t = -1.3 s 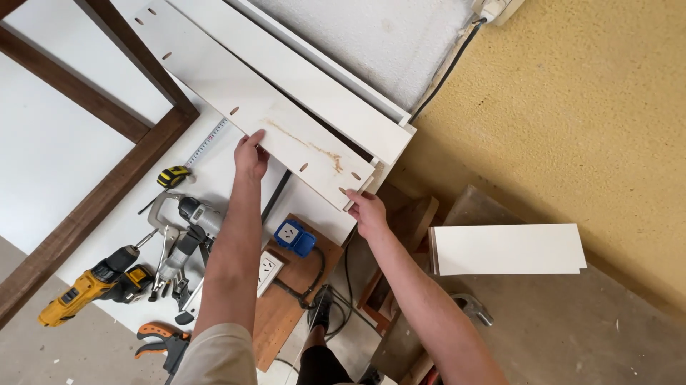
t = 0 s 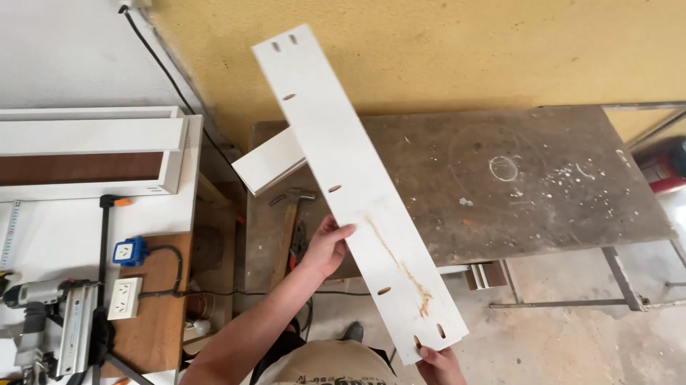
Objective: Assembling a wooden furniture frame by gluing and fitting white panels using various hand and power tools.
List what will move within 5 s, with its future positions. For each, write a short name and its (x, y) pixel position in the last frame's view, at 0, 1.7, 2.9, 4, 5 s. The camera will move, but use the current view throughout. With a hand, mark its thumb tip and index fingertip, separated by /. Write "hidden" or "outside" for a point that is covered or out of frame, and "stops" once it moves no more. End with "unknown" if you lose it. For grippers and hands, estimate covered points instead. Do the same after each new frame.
stained white panel with side and end pocket holes: (359, 192) (405, 182) stops
plain long white panel: (80, 136) (80, 136) (40, 138) (474, 214) (403, 142)
left hand: (352, 228)/(342, 221) (194, 209)/(206, 211) (70, 140)/(70, 143) (456, 176)/(453, 177) (220, 180)/(227, 181)
right hand: (420, 347)/(421, 311) (365, 255)/(349, 272) (133, 135)/(154, 141) (489, 353)/(522, 333) (491, 219)/(495, 217)

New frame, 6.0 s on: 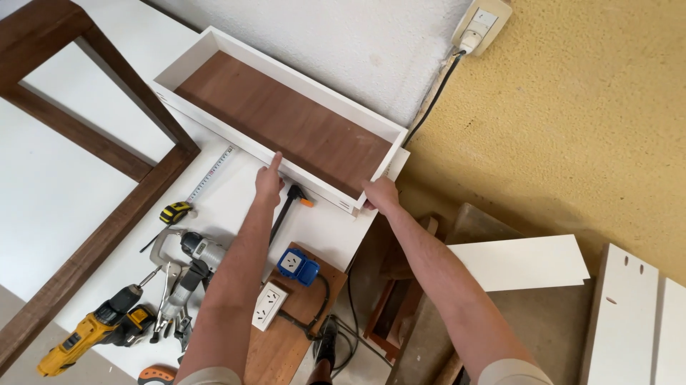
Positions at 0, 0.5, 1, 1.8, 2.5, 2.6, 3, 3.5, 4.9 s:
stained white panel with side and end pocket holes: (624, 342) (624, 342) (624, 342) (624, 342) (624, 342) (624, 342) (624, 342) (624, 342) outside
white drawer with brown bottom: (281, 118) (288, 116) (344, 148) outside outside outside outside outside outside
left hand: (281, 152)/(266, 169) (284, 137)/(268, 146) (335, 193)/(314, 194) outside outside outside outside outside outside
right hand: (362, 183)/(367, 192) (374, 164)/(383, 171) (460, 256)/(463, 256) outside outside outside outside outside outside

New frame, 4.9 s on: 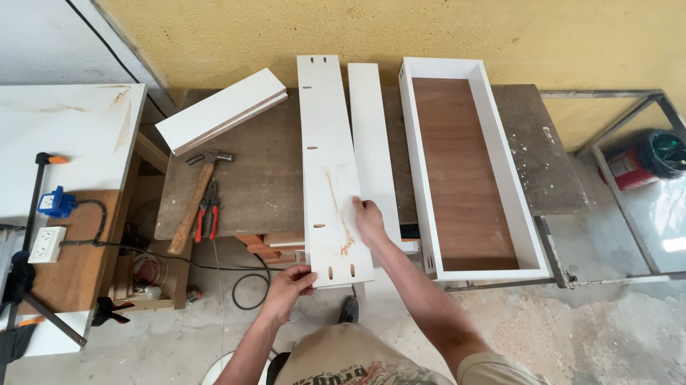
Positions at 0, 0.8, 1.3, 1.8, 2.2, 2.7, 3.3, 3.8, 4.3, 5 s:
stained white panel with side and end pocket holes: (331, 166) (450, 201) (394, 178) (320, 175) (313, 183) (317, 185) (317, 185) (317, 185) hidden hidden
white panel with end pocket holes: hidden (322, 175) (296, 174) (216, 211) (197, 221) (218, 233) outside outside hidden outside
left hand: (315, 274)/(316, 270) (321, 235)/(312, 250) (294, 253)/(285, 263) (216, 331)/(221, 345) (202, 349)/(206, 370) (209, 381)/(213, 384) outside unknown
right hand: (358, 195)/(356, 211) (469, 264)/(469, 271) (417, 234)/(418, 239) (340, 212)/(342, 216) (330, 219)/(335, 224) (285, 263)/(271, 272) outside outside outside outside

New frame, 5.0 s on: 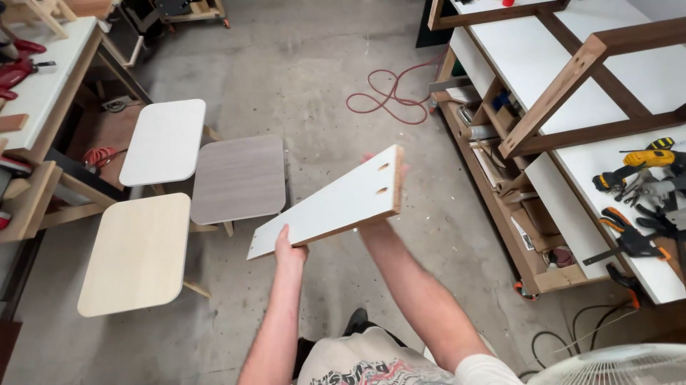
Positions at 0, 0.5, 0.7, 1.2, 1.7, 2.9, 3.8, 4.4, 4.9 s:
white panel with end pocket holes: (316, 212) (319, 127) (318, 83) (372, 21) (447, 47) (525, 92) (519, 100) (522, 93) (525, 97)
left hand: (286, 223)/(290, 224) (296, 112)/(301, 118) (312, 45)/(318, 52) outside (480, 12)/(477, 22) (519, 53)/(510, 61) (518, 66)/(552, 63) (517, 61)/(552, 56) (514, 18)/(520, 14)
right hand: (403, 168)/(376, 159) (470, 88)/(434, 89) (441, 83)/(443, 78) (494, 50)/(493, 55) (542, 91)/(525, 115) (600, 109)/(587, 129) (595, 142)/(586, 156) (596, 126)/(605, 135) (533, 6)/(511, 9)

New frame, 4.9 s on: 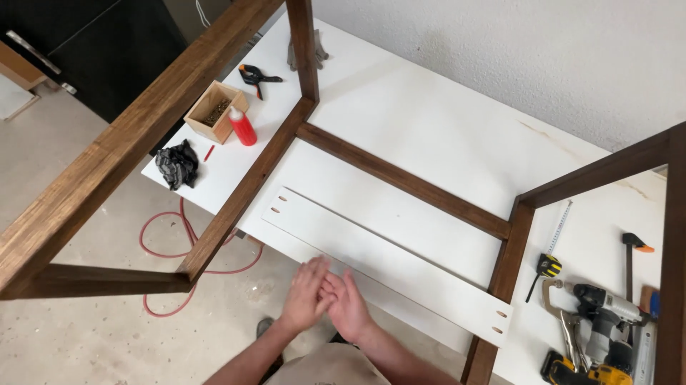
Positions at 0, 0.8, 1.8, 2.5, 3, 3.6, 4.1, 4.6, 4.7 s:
small wooden box of screws: (215, 111) (215, 111) (209, 112) (202, 107) outside outside outside outside outside
left hand: (336, 296)/(329, 262) (2, 372)/outside outside outside outside outside outside outside outside
right hand: (347, 270)/(312, 267) (78, 335)/(99, 340) (203, 130)/(201, 131) (189, 134)/(194, 129) outside outside outside outside outside

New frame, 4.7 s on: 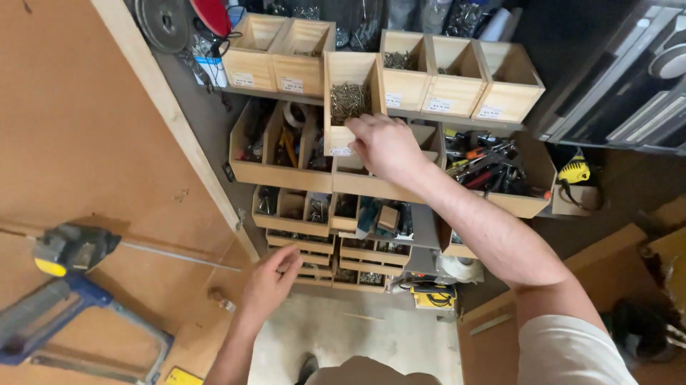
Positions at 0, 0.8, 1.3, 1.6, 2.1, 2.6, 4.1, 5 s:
small wooden box of screws: (353, 102) (352, 74) (353, 67) (353, 67) hidden hidden hidden hidden
small wooden box with brass hinges and screws: (303, 56) (310, 67) (294, 106) (371, 208) outside outside outside outside
left hand: (299, 263)/(299, 247) (315, 104)/(315, 73) (294, 156)/(294, 137) (356, 263)/(361, 262) outside outside unknown
right hand: (353, 143)/(347, 127) (354, 99)/(355, 81) (343, 108)/(341, 124) (385, 232)/(382, 212) outside outside outside outside

